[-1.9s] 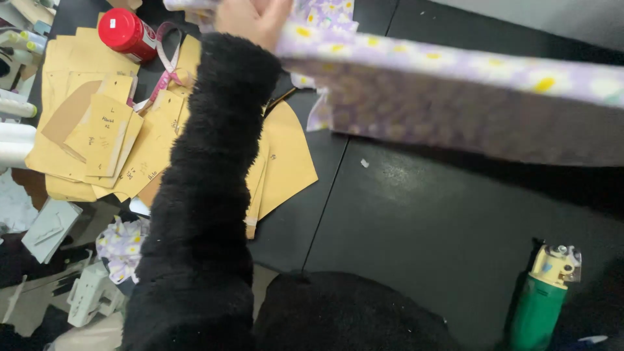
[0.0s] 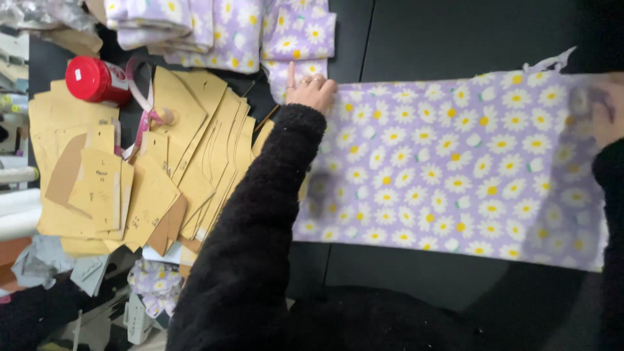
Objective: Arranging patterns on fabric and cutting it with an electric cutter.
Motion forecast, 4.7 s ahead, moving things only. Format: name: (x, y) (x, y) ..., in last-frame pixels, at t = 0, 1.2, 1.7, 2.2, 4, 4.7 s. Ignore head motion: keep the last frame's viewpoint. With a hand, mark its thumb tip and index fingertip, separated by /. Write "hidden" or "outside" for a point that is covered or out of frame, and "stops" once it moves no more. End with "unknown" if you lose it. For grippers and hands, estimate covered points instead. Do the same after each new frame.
purple daisy-print fabric: (453, 168) (437, 140) (425, 158) (500, 174) (352, 149) (352, 149)
left hand: (329, 98)/(330, 89) (314, 101)/(308, 99) (307, 107)/(319, 93) (367, 232)/(343, 197) (257, 232)/(233, 211) (234, 153)/(192, 132)

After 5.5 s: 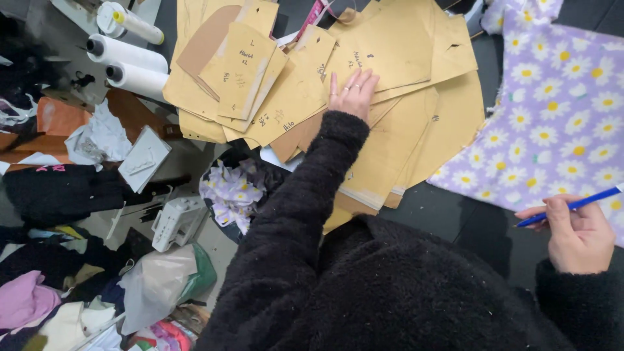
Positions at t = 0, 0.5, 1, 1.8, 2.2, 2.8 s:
blue pen with white cap: (572, 206) (580, 209) (563, 216) outside outside outside
large tan paper sleeve pattern: (390, 49) (385, 31) (377, 36) outside (607, 169) (586, 163)
left hand: (372, 96)/(373, 78) (357, 73)/(355, 73) (356, 77)/(348, 76) (580, 203)/(601, 192) (522, 202)/(529, 194) (475, 168)/(461, 158)
right hand: (556, 199)/(552, 206) (549, 208)/(542, 209) (540, 216)/(530, 213) outside outside outside

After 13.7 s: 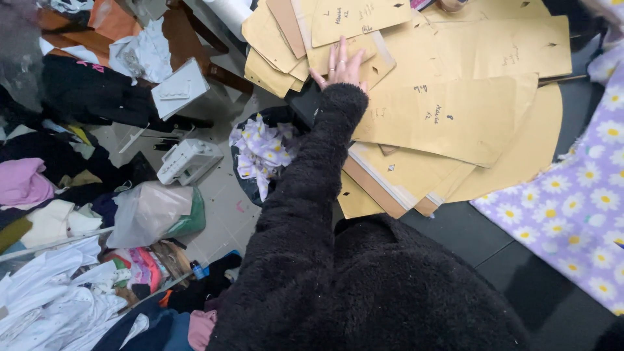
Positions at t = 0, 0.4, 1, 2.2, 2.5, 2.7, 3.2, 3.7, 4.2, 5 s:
blue pen with white cap: hidden hidden (523, 175) (464, 148) (456, 126) (476, 138) (475, 147) (460, 132) (451, 133) (474, 150)
large tan paper sleeve pattern: (444, 115) (465, 103) hidden hidden hidden hidden hidden hidden (435, 58) (445, 47)
stack of tan paper patterns: (409, 175) (409, 175) (448, 118) (445, 109) (440, 101) (438, 106) (437, 115) (433, 105) (441, 114) (462, 114)
left hand: (368, 94)/(369, 53) (407, 154)/(435, 97) (372, 38)/(374, 17) (398, 130)/(400, 89) (403, 140)/(404, 86) (373, 114)/(388, 79) (365, 87)/(381, 69) (384, 116)/(387, 76) (399, 140)/(411, 103) (409, 129)/(414, 101)

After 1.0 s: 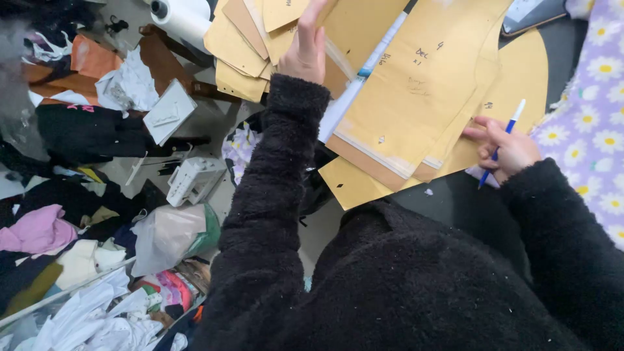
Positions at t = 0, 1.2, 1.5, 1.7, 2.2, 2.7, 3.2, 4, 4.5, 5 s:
blue pen with white cap: (503, 139) (440, 123) (426, 103) (449, 111) (450, 120) (434, 108) (425, 110) (449, 123) (454, 128) (440, 179)
stack of tan paper patterns: (414, 98) (408, 89) (402, 82) (402, 87) (401, 97) (396, 87) (409, 93) (427, 90) (416, 90) (425, 104)
left hand: (322, 31)/(316, 10) (368, 118)/(361, 77) (374, 128)/(362, 74) (340, 106)/(348, 69) (325, 82)/(337, 60) (350, 107)/(345, 67) (373, 127)/(376, 88) (378, 115)/(377, 87) (358, 89)/(359, 71) (419, 189)/(424, 158)
right hand: (490, 121)/(474, 121) (424, 117)/(425, 116) (410, 110)/(416, 101) (429, 114)/(437, 102) (438, 117)/(443, 109) (416, 103)/(416, 103) (410, 109)/(413, 108) (426, 122)/(431, 125) (437, 121)/(438, 130) (440, 127)/(442, 127)

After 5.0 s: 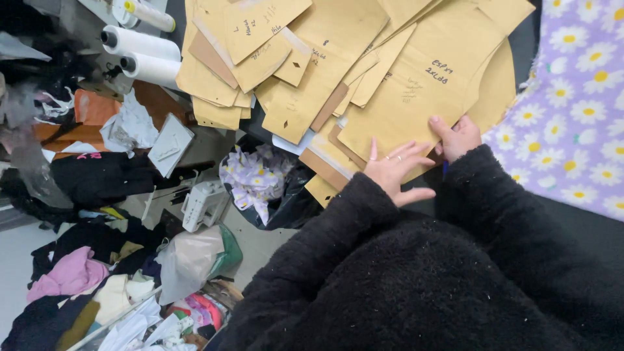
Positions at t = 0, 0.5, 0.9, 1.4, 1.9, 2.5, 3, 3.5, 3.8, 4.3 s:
blue pen with white cap: (446, 168) (443, 169) (444, 169) (444, 164) (445, 166) (447, 166) (447, 166) (447, 165) (448, 166) (506, 122)
large tan paper sleeve pattern: (322, 59) (320, 40) stops
small tan paper sleeve pattern marked 2: hidden hidden hidden hidden hidden hidden hidden (296, 40) (329, 44) (387, 79)
left hand: (425, 184)/(424, 151) (336, 81)/(339, 52) (328, 87)/(347, 65) (378, 155)/(389, 158) (289, 76)/(315, 39) (274, 59)/(293, 29) (272, 60)/(288, 14) (266, 54)/outside (273, 58)/(287, 18) (386, 127)/(374, 84)
right hand: (436, 115)/(438, 115) (431, 117)/(431, 118) (435, 118)/(434, 116) (432, 113)/(430, 117) (434, 117)/(432, 117) (435, 117)/(433, 117) (435, 117)/(433, 116) (436, 116)/(434, 113) (436, 117)/(433, 115) (480, 117)/(497, 101)

